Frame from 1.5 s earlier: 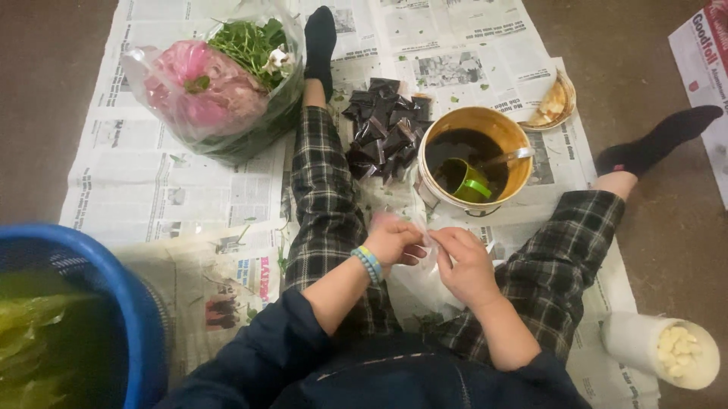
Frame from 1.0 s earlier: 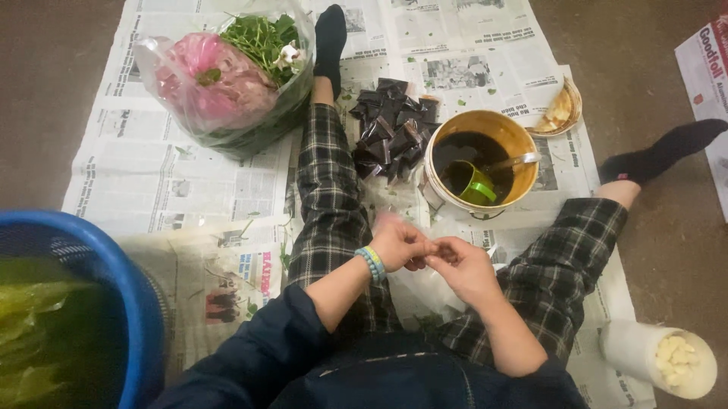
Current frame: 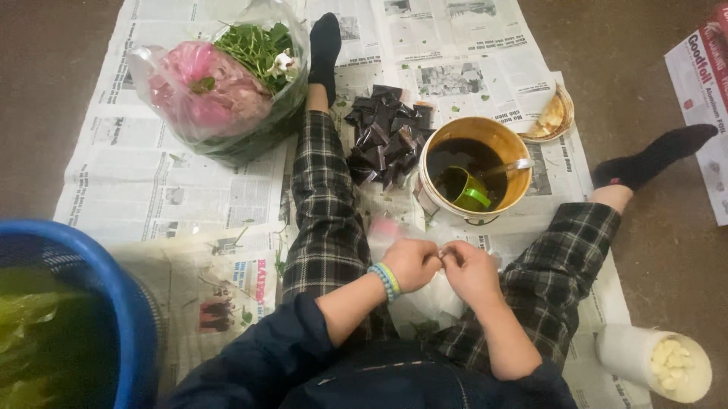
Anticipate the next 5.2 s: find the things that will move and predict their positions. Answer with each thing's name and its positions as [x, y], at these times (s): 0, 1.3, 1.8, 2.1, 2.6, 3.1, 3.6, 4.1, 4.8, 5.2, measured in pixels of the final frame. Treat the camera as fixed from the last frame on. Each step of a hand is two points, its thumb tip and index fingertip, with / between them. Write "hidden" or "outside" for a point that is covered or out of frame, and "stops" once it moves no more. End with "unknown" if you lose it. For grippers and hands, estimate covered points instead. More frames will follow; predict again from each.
small clear zip bag: [441, 257] [448, 266] [449, 273] [449, 273] [448, 273] [446, 273] [445, 275] [442, 280] stops
left hand: [436, 261]/[435, 261] [448, 279]/[439, 275] [447, 286]/[441, 283] [444, 287]/[438, 281] [444, 288]/[435, 283] [442, 288]/[433, 283] [438, 287]/[431, 285] [436, 292]/[430, 287] stops
right hand: [447, 260]/[440, 251] [446, 268]/[444, 252] [440, 277]/[436, 262] [441, 274]/[440, 259] [440, 273]/[442, 258] [440, 272]/[440, 261] [442, 273]/[441, 263] [437, 278]/[436, 267] [435, 279]/[432, 271] [438, 281]/[433, 273]

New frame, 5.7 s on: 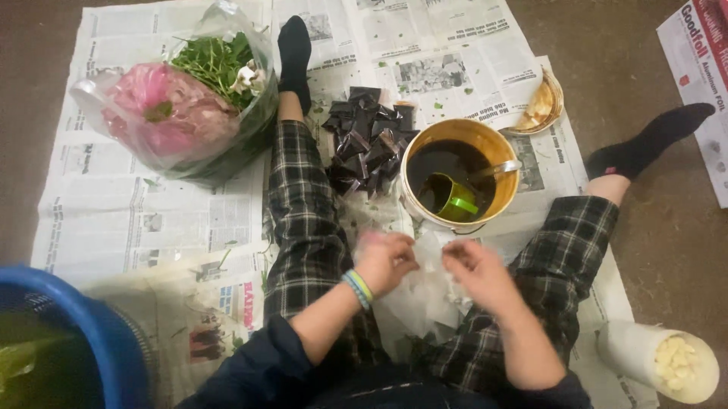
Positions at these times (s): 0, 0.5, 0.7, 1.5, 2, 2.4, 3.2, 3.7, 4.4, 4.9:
green plastic cup: [450, 197] [441, 186] [441, 182] [470, 140] [460, 139] [460, 132] [417, 207] stops
small clear zip bag: [423, 257] [398, 191] [403, 188] [423, 174] [423, 173] [424, 175] [427, 179] [421, 202] [416, 213] [418, 225]
left hand: [415, 265]/[409, 262] [402, 198]/[394, 195] [405, 196]/[396, 193] [421, 186]/[417, 179] [421, 187]/[412, 181] [418, 186]/[410, 181] [426, 188]/[418, 184] [415, 197]/[420, 173] [417, 202]/[413, 200] [421, 225]/[415, 220]
right hand: [447, 260]/[445, 248] [455, 198]/[458, 192] [441, 186]/[446, 180] [499, 162]/[509, 150] [488, 163]/[503, 157] [510, 152]/[519, 142] [438, 197]/[440, 164] [432, 209]/[431, 206] [432, 217]/[438, 203] [429, 231]/[427, 215]

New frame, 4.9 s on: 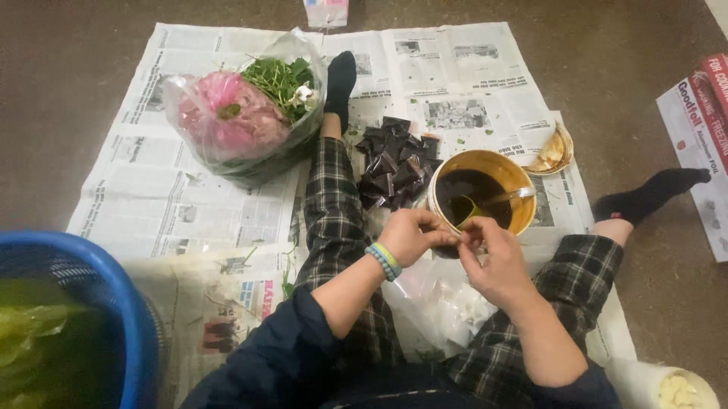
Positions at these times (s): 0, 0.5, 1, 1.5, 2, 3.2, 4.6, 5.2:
small clear zip bag: [452, 241] [459, 250] [450, 223] hidden hidden hidden hidden hidden
small clear zip bag: hidden hidden hidden hidden hidden [423, 294] [434, 307] [441, 300]
left hand: [454, 242]/[448, 237] [456, 243]/[451, 245] [440, 206]/[435, 209] [419, 218]/[419, 218] [406, 270]/[405, 277] [424, 289]/[419, 295] [432, 303]/[428, 313] [424, 308]/[436, 307]
right hand: [462, 246]/[463, 231] [466, 256]/[471, 239] [477, 249]/[488, 233] [455, 300]/[453, 294] [423, 295]/[429, 297] [423, 304]/[425, 290] [436, 314]/[430, 302] [446, 300]/[444, 293]

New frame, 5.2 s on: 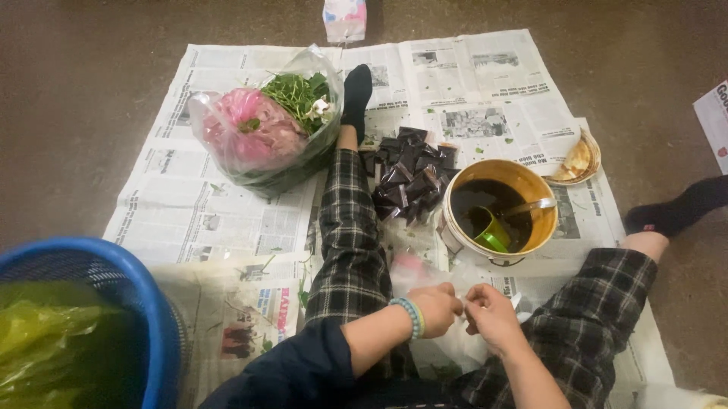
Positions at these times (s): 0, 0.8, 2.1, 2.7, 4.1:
green plastic cup: [487, 228] [487, 228] [482, 229] [523, 190] [530, 184]
small clear zip bag: [463, 308] [469, 302] [469, 300] [474, 223] [474, 217]
left hand: [446, 317]/[459, 316] [459, 310]/[456, 309] [465, 309]/[460, 305] [472, 232]/[468, 224] [472, 226]/[466, 222]
right hand: [469, 308]/[466, 301] [477, 300]/[474, 295] [483, 223]/[489, 218] [538, 207]/[551, 206] [549, 201]/[556, 204]

